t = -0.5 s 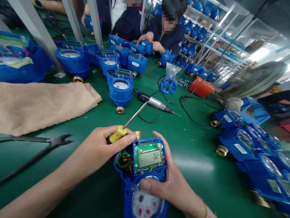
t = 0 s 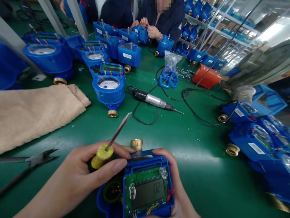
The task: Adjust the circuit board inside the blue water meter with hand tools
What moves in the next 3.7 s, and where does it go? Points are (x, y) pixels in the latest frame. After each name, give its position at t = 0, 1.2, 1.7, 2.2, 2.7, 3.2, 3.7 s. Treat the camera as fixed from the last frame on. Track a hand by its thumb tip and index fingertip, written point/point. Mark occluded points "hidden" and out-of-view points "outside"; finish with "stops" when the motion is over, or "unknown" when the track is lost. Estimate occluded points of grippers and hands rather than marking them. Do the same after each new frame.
blue water meter with exposed circuit board: (138, 193) (138, 192) (138, 191) (134, 189) (134, 193) (135, 187) (137, 185)
yellow and black screwdriver: (106, 150) (104, 155) (100, 161) (106, 156) (107, 152) (106, 150) (108, 148)
left hand: (129, 158)/(128, 159) (124, 164)/(127, 162) (121, 169)/(123, 167) (118, 165)/(124, 158) (117, 159)/(124, 157) (120, 155)/(124, 158) (121, 155)/(126, 155)
right hand: outside/(156, 155) outside/(139, 147) outside/(145, 151) outside/(148, 146) (147, 214)/(148, 142) outside/(151, 148) outside/(152, 148)

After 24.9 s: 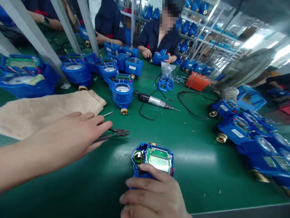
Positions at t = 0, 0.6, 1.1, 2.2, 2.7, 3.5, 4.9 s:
blue water meter with exposed circuit board: (153, 171) outside outside (161, 147) (168, 141) (165, 144) (156, 144)
right hand: (124, 208)/(126, 208) outside outside/(175, 166) (170, 167)/(168, 122) (187, 163)/(173, 122) (178, 160)/(172, 124) (175, 158)/(168, 125)

